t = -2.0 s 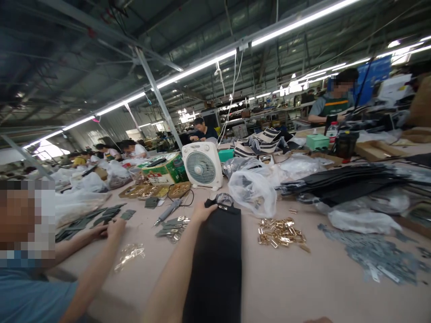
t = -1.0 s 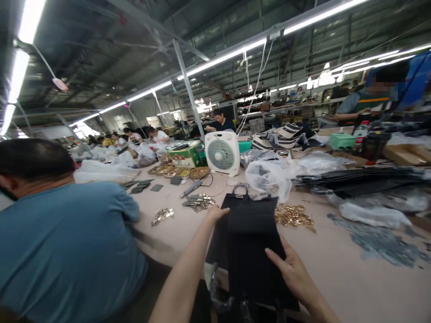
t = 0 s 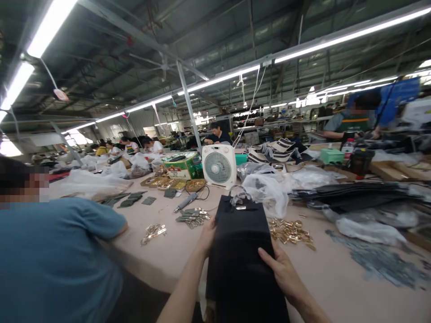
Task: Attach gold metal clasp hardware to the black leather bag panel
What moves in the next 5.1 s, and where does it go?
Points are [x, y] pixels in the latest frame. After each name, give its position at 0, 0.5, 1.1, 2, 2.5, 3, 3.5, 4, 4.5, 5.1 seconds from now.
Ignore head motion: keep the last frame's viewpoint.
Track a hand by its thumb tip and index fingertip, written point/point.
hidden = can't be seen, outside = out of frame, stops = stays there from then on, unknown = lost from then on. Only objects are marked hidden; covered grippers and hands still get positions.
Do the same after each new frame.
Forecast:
black leather bag panel with handles: [244, 267] outside outside outside outside outside outside outside outside outside
black leather bag panel with handles: [225, 260] [236, 259] stops
small gold metal clasp: hidden hidden hidden hidden [310, 243] [323, 249] [315, 288] [321, 300] [318, 297] [321, 293]
left hand: [227, 225]/[224, 213] [237, 229]/[234, 225] [311, 276]/[291, 252] [313, 291]/[311, 295] [317, 298]/[326, 292] [322, 307]/[346, 322] [316, 303]/[309, 282] [297, 292]/[288, 272] [303, 281]/[302, 277] [304, 283]/[301, 277]
right hand: [261, 247]/[256, 229] outside/[345, 313] outside [371, 289]/[364, 286] [311, 247]/[311, 247] [322, 250]/[322, 250] [318, 284]/[319, 288] [318, 289]/[320, 292] [322, 296]/[321, 294] [322, 299]/[325, 298]

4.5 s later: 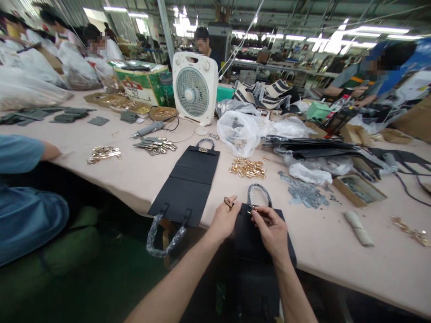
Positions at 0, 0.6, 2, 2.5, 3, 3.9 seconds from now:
black leather bag panel with handles: [259, 258] [258, 258] [260, 248] [258, 231] [261, 237] [267, 252]
small gold metal clasp: hidden hidden hidden [260, 173] [264, 175] [298, 221]
left hand: [243, 202]/[244, 200] [243, 203]/[243, 199] [242, 203]/[246, 200] [234, 204]/[242, 202] [235, 204]/[242, 204] [251, 199]/[258, 201]
right hand: [254, 212]/[254, 210] [253, 214]/[255, 213] [245, 209]/[245, 209] [262, 175]/[262, 173] [266, 176]/[264, 177] [303, 225]/[294, 224]

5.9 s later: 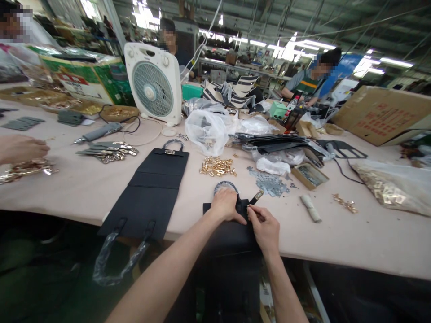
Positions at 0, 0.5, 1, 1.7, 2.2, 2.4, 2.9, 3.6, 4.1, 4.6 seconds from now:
black leather bag panel with handles: [233, 251] [231, 251] [229, 252] [231, 254] [232, 254] [228, 255] [222, 233] [214, 219] [206, 219] [207, 222]
small gold metal clasp: [249, 206] [246, 208] [244, 209] [245, 208] [244, 209] [244, 208] [237, 204] [233, 205] hidden hidden
left hand: [247, 223]/[235, 199] [246, 222]/[235, 203] [240, 214]/[235, 204] [243, 202]/[239, 205] [242, 200]/[239, 204] [244, 201]/[241, 206] [207, 200]/[213, 193] [201, 187]/[207, 180] [199, 157]/[200, 153] [207, 162]/[207, 159]
right hand: [249, 209]/[248, 207] [248, 211]/[245, 209] [246, 211]/[244, 209] [245, 211]/[244, 208] [246, 211]/[259, 201] [245, 212]/[254, 198] [239, 204]/[246, 189] [236, 196]/[244, 181] [225, 213]/[225, 199] unknown

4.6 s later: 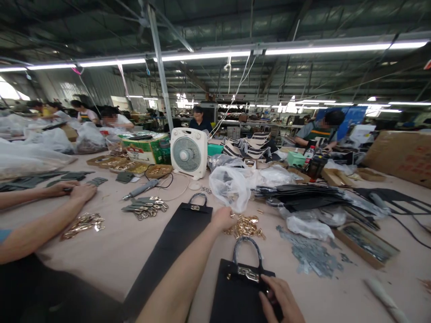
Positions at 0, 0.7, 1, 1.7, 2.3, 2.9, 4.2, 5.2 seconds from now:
black leather bag panel with handles: [242, 318] outside outside outside outside outside outside outside
small gold metal clasp: hidden [223, 215] [233, 223] [271, 303] [280, 312] [279, 317] outside [260, 278]
left hand: [233, 221]/[232, 217] [226, 216]/[223, 217] [235, 226]/[233, 224] [272, 306]/[270, 302] [283, 321]/[281, 303] outside/[281, 315] outside [231, 261]/[234, 260]

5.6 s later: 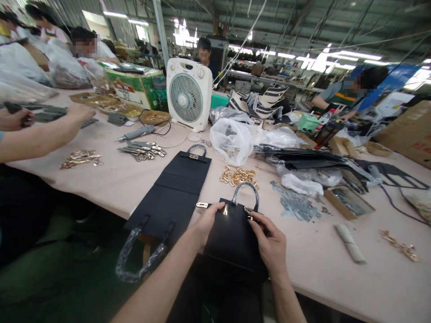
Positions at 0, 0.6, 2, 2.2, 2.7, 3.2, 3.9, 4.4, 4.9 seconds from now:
black leather bag panel with handles: [232, 256] [232, 254] [233, 257] [232, 256] [232, 256] [231, 257] [247, 274] [308, 313] hidden
small gold metal clasp: [225, 211] [224, 209] [225, 213] [225, 212] [224, 212] [223, 212] [237, 227] hidden hidden
left hand: [224, 206]/[233, 212] [224, 205]/[235, 211] [224, 207]/[231, 211] [224, 206]/[232, 211] [223, 206]/[231, 211] [223, 206]/[230, 211] [237, 219]/[237, 221] [298, 304]/[281, 240] unknown
right hand: [252, 223]/[251, 216] [252, 222]/[251, 214] [247, 224]/[240, 215] [246, 223]/[240, 214] [247, 224]/[238, 213] [249, 227]/[238, 214] [238, 262]/[247, 234] [276, 309]/[301, 270] unknown

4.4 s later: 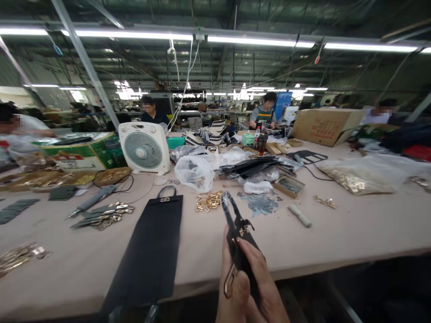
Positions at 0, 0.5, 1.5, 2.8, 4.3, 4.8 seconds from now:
black leather bag panel with handles: [246, 265] [332, 285] [252, 276] [238, 265] [245, 262] [246, 266]
left hand: [240, 263]/[237, 234] [348, 312]/[309, 244] [221, 250]/[221, 241] [229, 246]/[232, 235] [244, 236]/[239, 232] [244, 239]/[237, 231]
right hand: [242, 281]/[244, 244] [356, 278]/[337, 251] [259, 237]/[256, 233] [241, 244]/[232, 235] [270, 211]/[270, 212] [270, 212]/[271, 212]

